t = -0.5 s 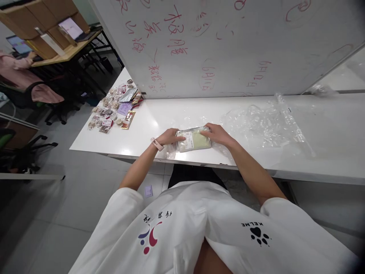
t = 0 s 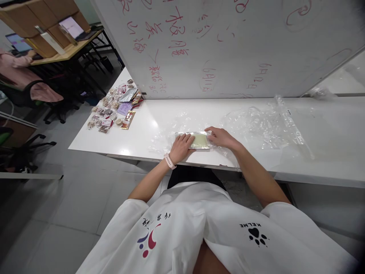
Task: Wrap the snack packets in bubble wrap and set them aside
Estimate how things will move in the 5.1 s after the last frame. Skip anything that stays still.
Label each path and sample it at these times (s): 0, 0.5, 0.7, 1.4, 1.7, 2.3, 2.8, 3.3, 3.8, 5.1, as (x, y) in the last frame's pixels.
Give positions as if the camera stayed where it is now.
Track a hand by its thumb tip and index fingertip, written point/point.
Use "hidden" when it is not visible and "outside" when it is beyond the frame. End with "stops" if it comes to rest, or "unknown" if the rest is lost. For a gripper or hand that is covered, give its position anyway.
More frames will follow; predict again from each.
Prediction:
stack of silver and green foil packets: (195, 141) (193, 144) (193, 141) (190, 132) (192, 133) (189, 132) (189, 131) (190, 131) (192, 137) (201, 146)
clear bubble wrap sheet: (193, 138) (193, 139) (192, 136) (187, 131) (185, 131) (182, 130) (189, 128) (190, 128) (192, 136) (201, 146)
left hand: (196, 150)/(196, 139) (194, 150)/(192, 144) (193, 141)/(190, 139) (197, 141)/(195, 128) (196, 141)/(194, 128) (156, 136)/(155, 134) (191, 145)/(194, 132) (185, 138)/(193, 128) (186, 141)/(190, 137) (186, 135)/(185, 129)
right hand: (209, 136)/(205, 132) (205, 149)/(200, 139) (197, 143)/(193, 138) (210, 148)/(211, 144) (201, 134)/(201, 126) (188, 142)/(184, 134) (193, 144)/(187, 137) (197, 140)/(190, 132) (203, 142)/(191, 139) (201, 146)/(202, 145)

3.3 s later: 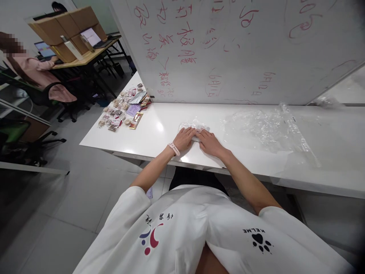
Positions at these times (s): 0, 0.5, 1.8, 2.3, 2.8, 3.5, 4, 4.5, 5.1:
stack of silver and green foil packets: (194, 132) (196, 139) (204, 146) outside (337, 93) (332, 96) (332, 96) hidden hidden
clear bubble wrap sheet: (194, 130) (196, 137) (204, 146) outside (336, 94) (332, 96) (332, 96) hidden hidden
large clear bubble wrap sheet: (255, 131) (255, 131) (255, 131) (255, 131) (255, 131) (260, 111) (199, 147) (200, 84) (204, 150)
left hand: (189, 139)/(197, 130) (190, 142)/(194, 139) (190, 136)/(190, 131) (187, 141)/(184, 135) (189, 142)/(187, 137) (196, 137)/(193, 131) (171, 132)/(173, 138) (107, 94)/(111, 72) (169, 154)/(167, 150)
right hand: (201, 142)/(194, 134) (207, 144)/(195, 140) (205, 147)/(206, 146) outside (339, 87)/(345, 86) (265, 104)/(262, 108) (224, 128)/(223, 128) (284, 90)/(274, 91) (232, 139)/(226, 132)

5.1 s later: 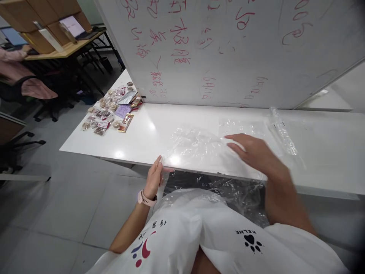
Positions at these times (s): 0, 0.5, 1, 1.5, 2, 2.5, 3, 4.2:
large clear bubble wrap sheet: (200, 156) (190, 146) (192, 143) (192, 143) (192, 143) (192, 143) (195, 144) (196, 137)
gold and red snack packets: (125, 123) (125, 123) (129, 109) (138, 100) (191, 144) (199, 146) (200, 149) (197, 146)
left hand: (163, 162)/(161, 156) (135, 131)/(131, 124) (126, 113)/(125, 110) (138, 108)/(133, 103) (191, 145)/(188, 143) (196, 152)/(195, 143) (195, 172)/(192, 147) (190, 146)/(193, 144)
right hand: (229, 146)/(222, 138) (191, 127)/(191, 121) (191, 127)/(191, 122) (191, 127)/(191, 121) (193, 125)/(191, 120) (207, 146)/(200, 143) (224, 182)/(217, 184) (203, 147)/(198, 143)

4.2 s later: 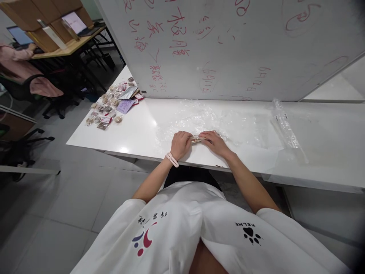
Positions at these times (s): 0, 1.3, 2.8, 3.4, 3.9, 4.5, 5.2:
large clear bubble wrap sheet: (195, 131) (194, 138) (190, 140) (196, 139) (194, 139) (194, 138) (197, 143)
gold and red snack packets: (196, 139) (194, 149) (188, 149) (194, 152) (196, 151) (192, 150) (193, 153)
left hand: (189, 139)/(191, 137) (190, 155)/(190, 148) (171, 154)/(176, 156) (196, 154)/(192, 142) (193, 155)/(193, 145) (190, 152)/(191, 149) (194, 157)/(192, 150)
right hand: (202, 140)/(197, 136) (201, 154)/(200, 146) (195, 153)/(193, 149) (201, 160)/(197, 154) (205, 146)/(202, 148) (195, 153)/(193, 149) (199, 155)/(199, 151)

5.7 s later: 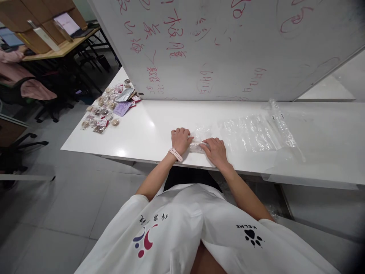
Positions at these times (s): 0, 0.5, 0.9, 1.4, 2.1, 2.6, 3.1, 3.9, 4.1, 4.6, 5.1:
large clear bubble wrap sheet: (198, 142) (197, 140) (200, 132) (341, 98) (304, 101) stops
gold and red snack packets: (196, 145) (197, 141) (201, 132) (341, 98) (304, 101) stops
rectangular ribbed clear wrap sheet: (248, 134) (248, 134) (248, 134) (248, 134) (248, 134) (215, 138) (202, 145) (208, 145) stops
small red and white snack packet: (136, 99) (136, 99) (136, 99) (136, 99) (136, 99) (136, 99) (136, 99) (136, 99) (136, 99) (136, 99) (137, 106)
left hand: (193, 136)/(190, 137) (195, 141)/(199, 140) (199, 129)/(199, 122) (191, 143)/(191, 134) (194, 140)/(195, 130) (193, 136)/(190, 125) (176, 144)/(176, 134) (134, 109)/(131, 103) (133, 109)/(131, 104) (132, 97)/(127, 100) (141, 98)/(133, 96)
right hand: (201, 144)/(202, 144) (203, 135)/(200, 131) (201, 136)/(200, 128) (340, 102)/(345, 98) (314, 90)/(317, 90) (192, 159)/(193, 146) (232, 136)/(232, 129) (218, 138)/(219, 133) stops

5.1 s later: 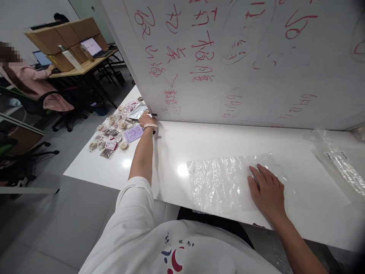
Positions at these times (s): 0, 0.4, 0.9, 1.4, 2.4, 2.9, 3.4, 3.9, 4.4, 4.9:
rectangular ribbed clear wrap sheet: (231, 183) (231, 183) (231, 183) (231, 183) (231, 183) (239, 183) (241, 189) (242, 189) (247, 190) (245, 187)
small red and white snack packet: (150, 127) (151, 134) (232, 175) (243, 193) (242, 195) (243, 199) (241, 204) (240, 201) (245, 206) (246, 205)
left hand: (154, 118)/(145, 116) (150, 138)/(148, 136) (225, 178)/(222, 174) (237, 214)/(236, 189) (236, 197)/(235, 188) (232, 222)/(237, 211) (231, 218)/(229, 215) (234, 213)/(237, 214) (233, 202)/(237, 202) (235, 201)/(237, 204)
right hand: (252, 178)/(249, 169) (252, 178)/(249, 168) (256, 177)/(253, 166) (255, 193)/(249, 178) (242, 202)/(239, 182) (246, 203)/(236, 190) (240, 210)/(236, 192) (242, 209)/(235, 190) (257, 230)/(248, 206) (293, 226)/(294, 234)

